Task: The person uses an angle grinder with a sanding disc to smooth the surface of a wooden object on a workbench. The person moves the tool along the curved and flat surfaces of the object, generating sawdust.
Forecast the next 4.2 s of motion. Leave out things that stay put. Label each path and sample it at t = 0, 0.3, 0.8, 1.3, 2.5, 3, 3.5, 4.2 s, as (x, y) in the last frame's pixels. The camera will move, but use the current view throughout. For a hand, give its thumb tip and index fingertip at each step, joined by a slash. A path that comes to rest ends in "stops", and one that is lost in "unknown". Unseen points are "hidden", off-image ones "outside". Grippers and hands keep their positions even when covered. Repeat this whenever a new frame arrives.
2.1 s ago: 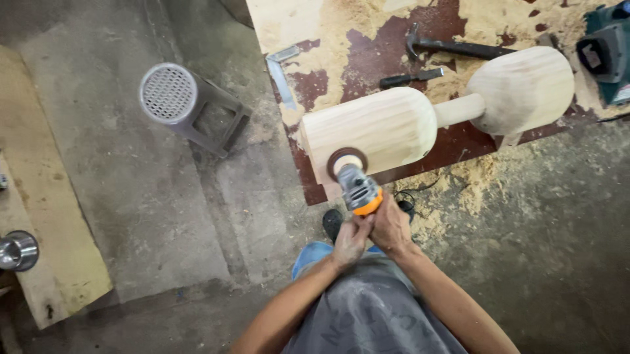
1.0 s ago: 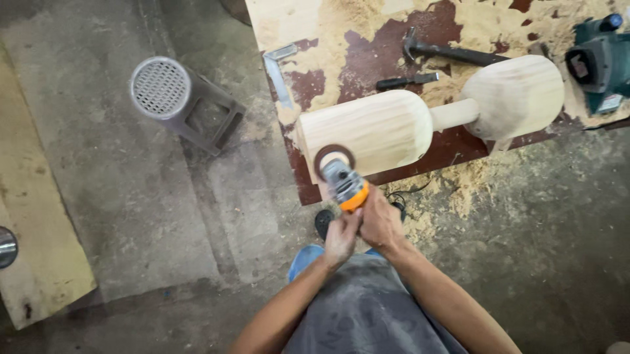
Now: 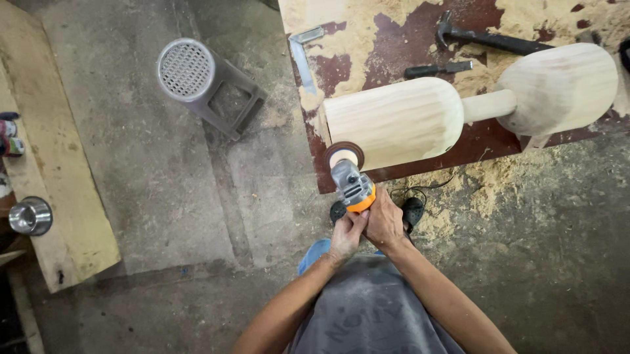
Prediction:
orange and gray angle grinder: (356, 191) (392, 186) (409, 184) (376, 186) (390, 192) (437, 181) (356, 182) (395, 181)
left hand: (365, 214)/(365, 222) (394, 212)/(397, 214) (411, 210)/(409, 214) (383, 210)/(383, 224) (393, 215)/(394, 218) (433, 206)/(425, 212) (364, 206)/(365, 219) (399, 208)/(398, 209)
right hand: (347, 210)/(369, 187) (379, 205)/(403, 192) (406, 192)/(409, 187) (367, 206)/(392, 189) (380, 208)/(402, 193) (434, 189)/(433, 185) (353, 202)/(376, 187) (391, 200)/(400, 190)

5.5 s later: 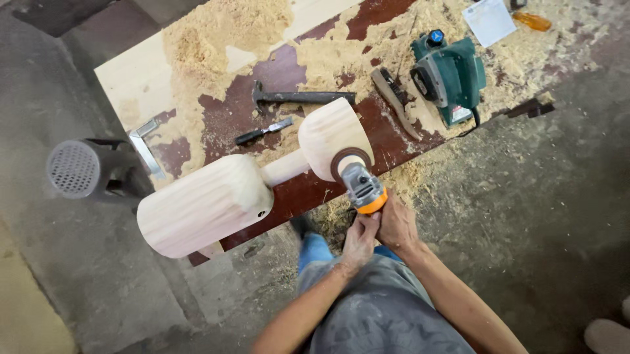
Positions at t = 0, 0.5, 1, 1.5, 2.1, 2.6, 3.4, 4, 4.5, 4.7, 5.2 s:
orange and gray angle grinder: (366, 194) (392, 182) (386, 176) (350, 179) (374, 180) (409, 165) (409, 161) (368, 154) (360, 178) (359, 177) (371, 185)
left hand: (376, 214)/(379, 214) (397, 206)/(395, 203) (394, 197)/(397, 208) (359, 199)/(363, 211) (382, 203)/(384, 215) (412, 183)/(409, 192) (411, 182)/(404, 195) (374, 174)/(380, 197) (368, 202)/(370, 222) (368, 199)/(369, 216) (378, 209)/(374, 229)
right hand: (362, 215)/(382, 194) (384, 204)/(404, 190) (384, 199)/(405, 183) (359, 195)/(371, 178) (367, 202)/(392, 182) (394, 180)/(419, 169) (392, 176)/(417, 170) (361, 173)/(383, 168) (355, 198)/(376, 187) (357, 197)/(374, 182) (364, 206)/(387, 192)

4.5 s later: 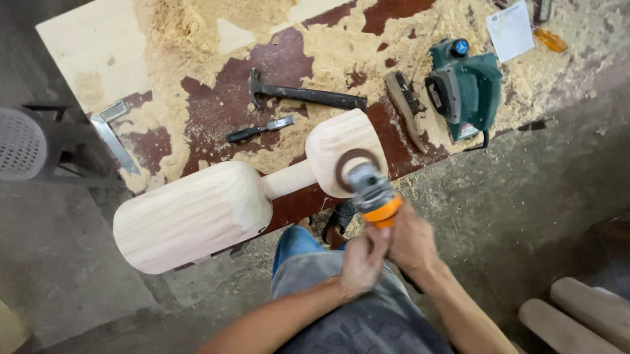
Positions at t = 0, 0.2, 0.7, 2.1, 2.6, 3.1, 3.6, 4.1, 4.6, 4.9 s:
orange and gray angle grinder: (377, 200) (376, 199) (386, 205) (417, 217) (384, 208) (374, 229) (416, 215) (358, 229) (443, 225) (444, 234)
pale dumbbell-shaped wooden piece: (248, 193) (248, 193) (248, 193) (248, 193) (248, 193) (248, 193) (248, 193) (248, 193) (248, 193) (234, 192)
left hand: (385, 229)/(382, 247) (386, 228)/(383, 242) (394, 236)/(385, 253) (414, 246)/(402, 250) (391, 234)/(386, 244) (384, 258)/(379, 257) (412, 242)/(401, 241) (372, 252)/(365, 254) (326, 219)/(316, 200) (280, 187)/(278, 169)
right hand: (371, 224)/(393, 210) (373, 222)/(392, 205) (377, 227)/(402, 212) (397, 231)/(424, 221) (375, 231)/(400, 215) (365, 249)/(392, 228) (396, 228)/(421, 218) (357, 246)/(372, 223) (422, 231)/(444, 223) (424, 243)/(446, 240)

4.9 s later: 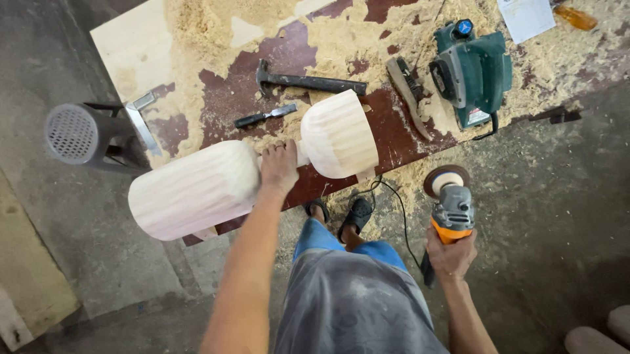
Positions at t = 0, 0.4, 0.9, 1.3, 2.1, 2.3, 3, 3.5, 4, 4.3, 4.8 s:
orange and gray angle grinder: (453, 218) (458, 226) (408, 187) (350, 161) (367, 151) (362, 140) (356, 175) (421, 168) (386, 177) (424, 171) (378, 187)
left hand: (289, 167)/(288, 149) (288, 170)/(291, 146) (351, 207)/(349, 201) (354, 182)/(369, 178) (374, 170)/(380, 173) (370, 157)/(383, 157) (365, 198)/(370, 191) (417, 193)/(422, 187) (392, 202)/(391, 192) (423, 195)/(417, 187) (385, 211)/(383, 203)
right hand: (431, 227)/(456, 225) (434, 229)/(462, 230) (389, 203)/(418, 194) (346, 185)/(370, 169) (360, 174)/(385, 165) (356, 160)/(383, 155) (358, 196)/(377, 177) (402, 185)/(433, 179) (376, 204)/(405, 187) (402, 188)/(438, 181) (371, 208)/(399, 189)

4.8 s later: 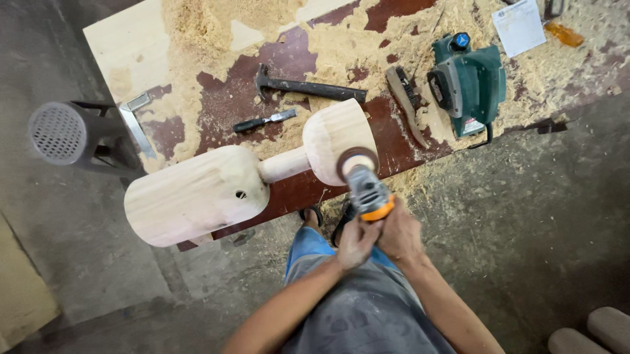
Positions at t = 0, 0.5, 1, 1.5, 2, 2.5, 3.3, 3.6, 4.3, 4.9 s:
orange and gray angle grinder: (372, 200) (380, 202) (401, 196) (347, 217) (418, 201) (363, 207) (356, 189) (422, 180) (397, 178) (375, 168)
left hand: (379, 223)/(377, 215) (386, 228)/(380, 215) (402, 223)/(392, 214) (361, 239)/(360, 239) (415, 229)/(404, 216) (373, 234)/(370, 228) (363, 213)/(369, 210) (420, 207)/(409, 210) (403, 201)/(396, 201) (384, 189)/(382, 198)
right hand: (365, 220)/(393, 201) (370, 223)/(399, 206) (384, 216)/(417, 203) (346, 236)/(364, 208) (395, 213)/(425, 206) (364, 223)/(382, 208) (351, 211)/(377, 188) (401, 197)/(434, 192) (380, 201)/(411, 192) (365, 191)/(396, 177)

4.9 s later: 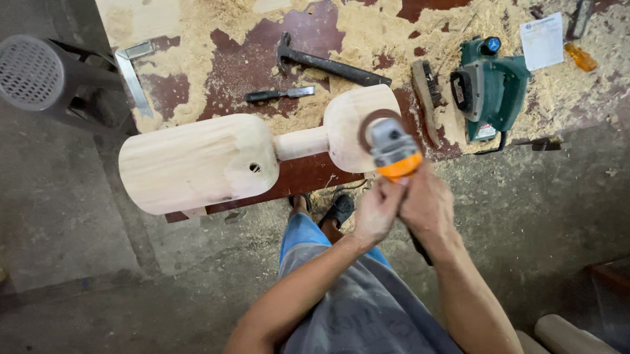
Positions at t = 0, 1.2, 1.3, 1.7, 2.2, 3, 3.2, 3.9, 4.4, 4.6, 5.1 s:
orange and gray angle grinder: (397, 159) (425, 197) (399, 202) (373, 198) (414, 195) (174, 158) (148, 154) (215, 143) (199, 159) (148, 170) (252, 150)
left hand: (405, 182)/(397, 191) (423, 222)/(410, 201) (406, 229)/(397, 213) (384, 226)/(381, 219) (416, 223)/(419, 195) (173, 178)/(200, 169) (144, 172)/(179, 165) (188, 161)/(228, 152) (194, 184)/(220, 177) (143, 191)/(170, 180) (236, 171)/(269, 171)
right hand: (385, 181)/(416, 171) (403, 208)/(430, 203) (392, 214)/(410, 204) (375, 212)/(390, 197) (392, 205)/(415, 194) (151, 182)/(196, 171) (130, 175)/(164, 162) (218, 166)/(247, 151) (175, 175)/(214, 163) (131, 190)/(169, 180) (234, 171)/(266, 174)

